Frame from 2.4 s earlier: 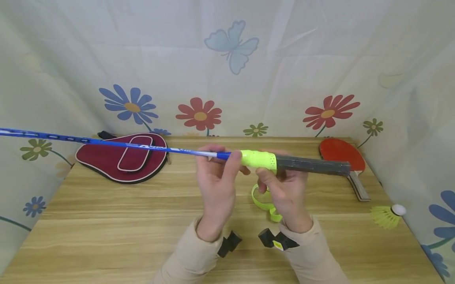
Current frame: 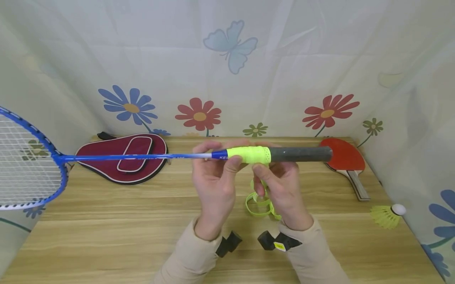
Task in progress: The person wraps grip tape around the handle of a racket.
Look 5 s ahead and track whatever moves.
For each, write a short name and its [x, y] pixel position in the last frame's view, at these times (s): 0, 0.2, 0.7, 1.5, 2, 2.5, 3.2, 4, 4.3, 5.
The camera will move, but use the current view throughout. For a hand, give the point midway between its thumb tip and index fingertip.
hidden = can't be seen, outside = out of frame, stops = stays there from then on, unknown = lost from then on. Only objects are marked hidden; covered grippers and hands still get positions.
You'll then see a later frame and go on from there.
blue badminton racket: [144, 157] [144, 155] [147, 150] [147, 154] [147, 153] [148, 153] [147, 152] [147, 153] [149, 151] [152, 150]
right hand: [248, 158] [249, 160] [252, 162] [250, 159] [251, 162] [253, 160] [252, 161] [254, 163] [255, 156] [258, 162]

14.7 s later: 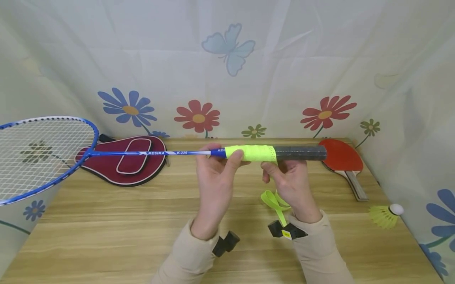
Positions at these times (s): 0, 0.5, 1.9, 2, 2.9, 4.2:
blue badminton racket: [156, 153] [154, 153] [145, 156] stops

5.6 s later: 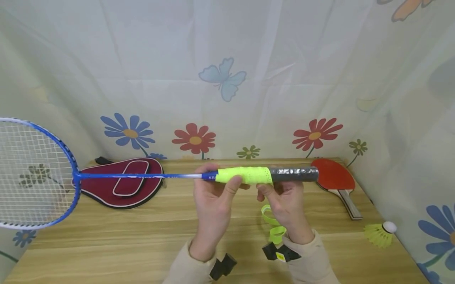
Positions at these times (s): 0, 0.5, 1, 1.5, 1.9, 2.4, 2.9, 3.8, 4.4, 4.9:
blue badminton racket: [144, 176] [142, 175] [149, 173] [148, 176] [151, 175] [159, 172] [157, 171] [145, 181] [144, 192] [139, 183]
neon yellow grip tape: [250, 175] [250, 176] [253, 175] [253, 173] [257, 173] [260, 174] [255, 175] [252, 174] [254, 178] [249, 178]
left hand: [227, 170] [226, 170] [228, 169] [229, 170] [233, 171] [238, 170] [236, 169] [235, 172] [238, 175] [233, 171]
right hand: [253, 178] [254, 170] [256, 176] [254, 172] [257, 176] [264, 180] [259, 180] [254, 176] [256, 182] [252, 184]

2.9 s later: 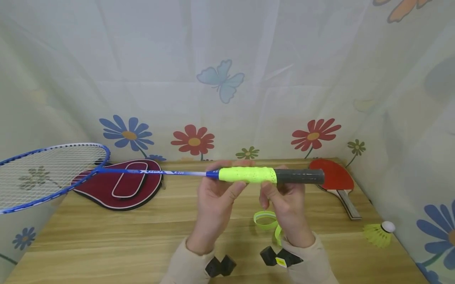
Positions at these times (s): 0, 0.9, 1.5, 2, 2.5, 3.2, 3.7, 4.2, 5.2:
blue badminton racket: [155, 172] [143, 182] [142, 193] [137, 185] [133, 191] [130, 194] [128, 193] [130, 189] [133, 189]
left hand: [234, 170] [233, 173] [236, 176] [231, 172] [232, 172] [224, 168] [225, 169] [229, 175] [231, 174]
right hand: [257, 180] [252, 176] [254, 183] [250, 184] [248, 180] [250, 186] [247, 181] [252, 176] [253, 180]

